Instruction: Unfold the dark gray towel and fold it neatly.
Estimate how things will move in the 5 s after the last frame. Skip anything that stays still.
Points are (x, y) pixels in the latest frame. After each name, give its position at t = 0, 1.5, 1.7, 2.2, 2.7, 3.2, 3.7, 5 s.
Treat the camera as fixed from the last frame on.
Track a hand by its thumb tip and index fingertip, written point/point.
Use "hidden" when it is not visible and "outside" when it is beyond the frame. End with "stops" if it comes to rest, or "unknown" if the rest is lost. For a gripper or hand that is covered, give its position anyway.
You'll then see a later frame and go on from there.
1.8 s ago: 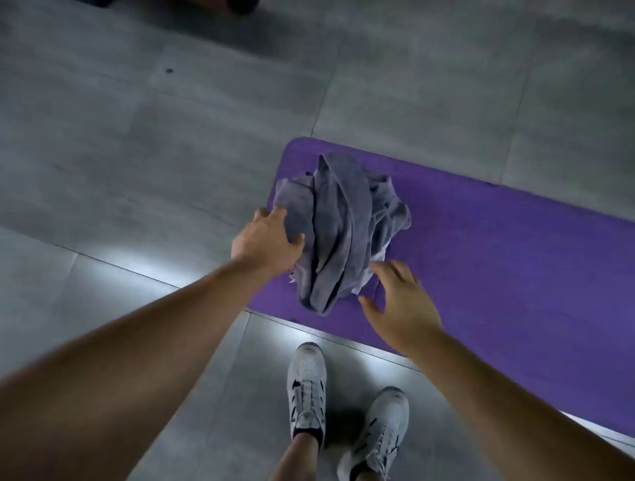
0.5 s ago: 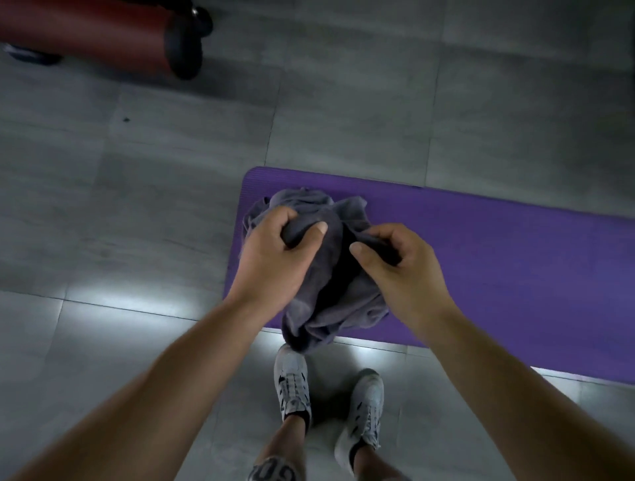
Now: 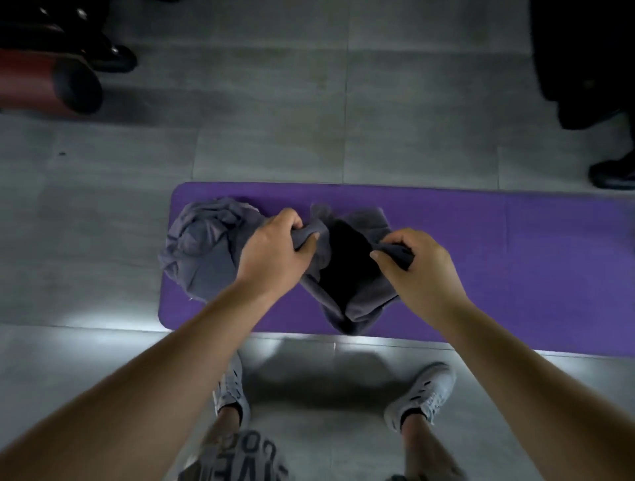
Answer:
dark gray towel: (349, 266) (433, 282) (447, 282) (453, 274) (435, 272) (393, 273) (356, 272) (349, 273)
left hand: (314, 234)/(298, 236) (439, 273)/(433, 264) (472, 253)/(468, 241) (457, 219)/(457, 224) (380, 217)/(383, 221) (333, 293)/(337, 298) (297, 308)/(301, 310) (377, 255)/(376, 239)
right hand: (376, 254)/(381, 251) (462, 269)/(467, 273) (471, 259)/(476, 257) (470, 269)/(461, 266) (471, 266)/(475, 272) (409, 201)/(412, 200) (323, 223)/(336, 214) (376, 266)/(378, 258)

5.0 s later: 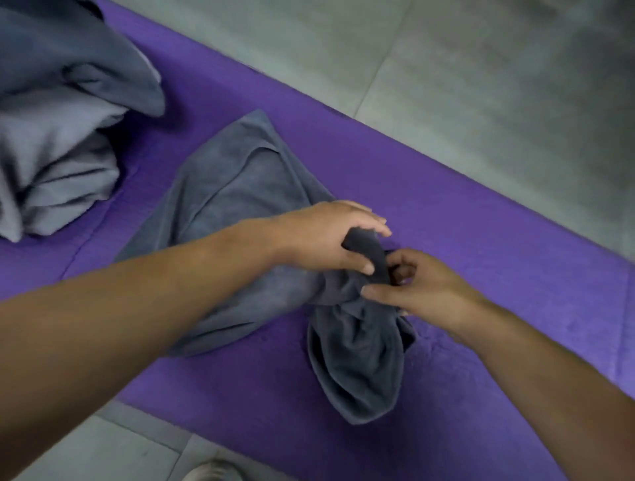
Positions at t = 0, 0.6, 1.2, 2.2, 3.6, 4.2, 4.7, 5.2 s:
dark gray towel: (288, 283) (305, 273) (355, 273) (514, 342) (532, 358) (534, 330) (563, 342) (541, 390)
left hand: (374, 266)/(385, 232) (383, 213)/(374, 223) (393, 181)/(403, 183) (570, 297)/(584, 302) outside (619, 374)/(595, 330) (619, 392)/(610, 340) outside
right hand: (359, 293)/(371, 276) (400, 292)/(402, 297) (511, 312)/(488, 320) outside outside outside outside outside

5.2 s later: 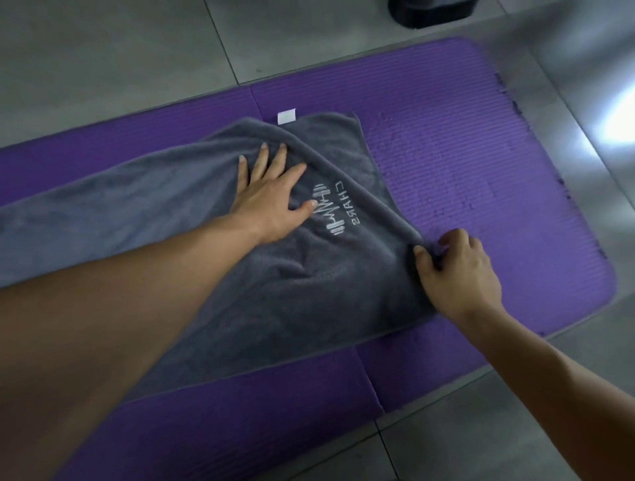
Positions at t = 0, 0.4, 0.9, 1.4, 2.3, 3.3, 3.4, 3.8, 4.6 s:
dark gray towel: (233, 273) (194, 275) (184, 271) (170, 281) (81, 292) outside outside outside (169, 258)
left hand: (315, 199)/(303, 160) (168, 175)/(155, 147) (149, 152)/(148, 148) (44, 199)/(29, 183) outside outside outside outside (316, 322)/(317, 319)
right hand: (421, 248)/(442, 248) (329, 112)/(340, 104) (326, 94)/(333, 99) (176, 136)/(176, 133) (51, 165)/(57, 158) outside outside outside (255, 84)/(223, 81)

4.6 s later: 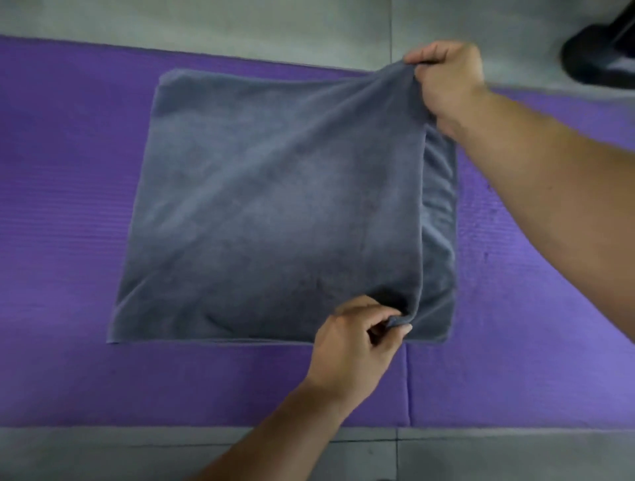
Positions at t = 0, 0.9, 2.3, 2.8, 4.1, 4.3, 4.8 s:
dark gray towel: (288, 208) (328, 220) (197, 230) (143, 226) (141, 243) (143, 243) (154, 232)
left hand: (408, 322)/(400, 319) (480, 334)/(459, 315) (43, 339)/(37, 355) outside (146, 314)/(32, 288) (67, 289)/(11, 288) outside
right hand: (426, 82)/(402, 68) (459, 128)/(457, 108) (96, 34)/(100, 45) (4, 37)/(40, 39) (64, 173)/(52, 135) (15, 135)/(16, 100) (8, 77)/(35, 75)

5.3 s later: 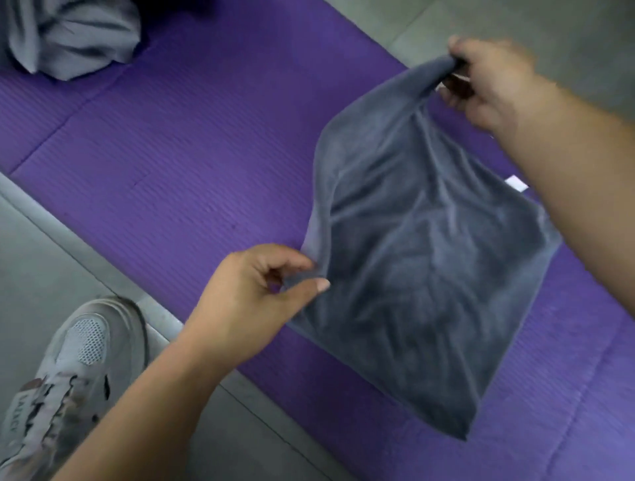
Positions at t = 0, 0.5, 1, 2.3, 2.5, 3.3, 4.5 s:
dark gray towel: (417, 248) (465, 283) (465, 292) (418, 260) (389, 225) (431, 237) (426, 242)
left hand: (326, 282)/(320, 282) (485, 449)/(466, 438) (468, 386)/(460, 338) (317, 281)/(311, 284) (303, 245)/(295, 249) (400, 325)/(378, 287) (416, 292)/(385, 271)
right hand: (447, 40)/(454, 48) (593, 219)/(611, 212) (522, 247)/(525, 223) (447, 136)/(447, 128) (434, 92)/(434, 94) (460, 196)/(476, 171) (458, 162)/(482, 128)

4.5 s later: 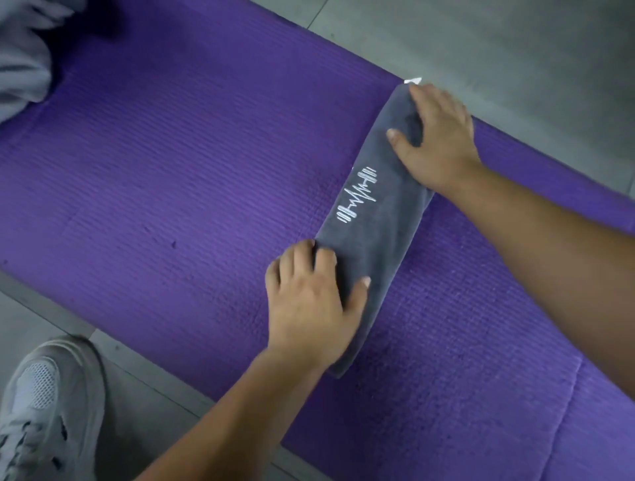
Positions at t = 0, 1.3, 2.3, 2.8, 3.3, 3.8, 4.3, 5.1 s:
dark gray towel: (372, 223) (448, 252) (420, 272) (414, 272) (415, 264) (406, 268) (404, 270) (430, 243)
left hand: (362, 279)/(332, 261) (443, 262)/(437, 192) (422, 245)/(393, 247) (413, 249)/(379, 250) (422, 234)/(407, 201) (395, 225)/(393, 163) (410, 240)/(396, 183) (416, 236)/(425, 188)
right hand: (392, 131)/(414, 89) (463, 282)/(496, 205) (449, 238)/(457, 238) (429, 274)/(437, 274) (463, 214)/(502, 185) (429, 248)/(447, 211) (419, 243)/(431, 200) (463, 257)/(496, 212)

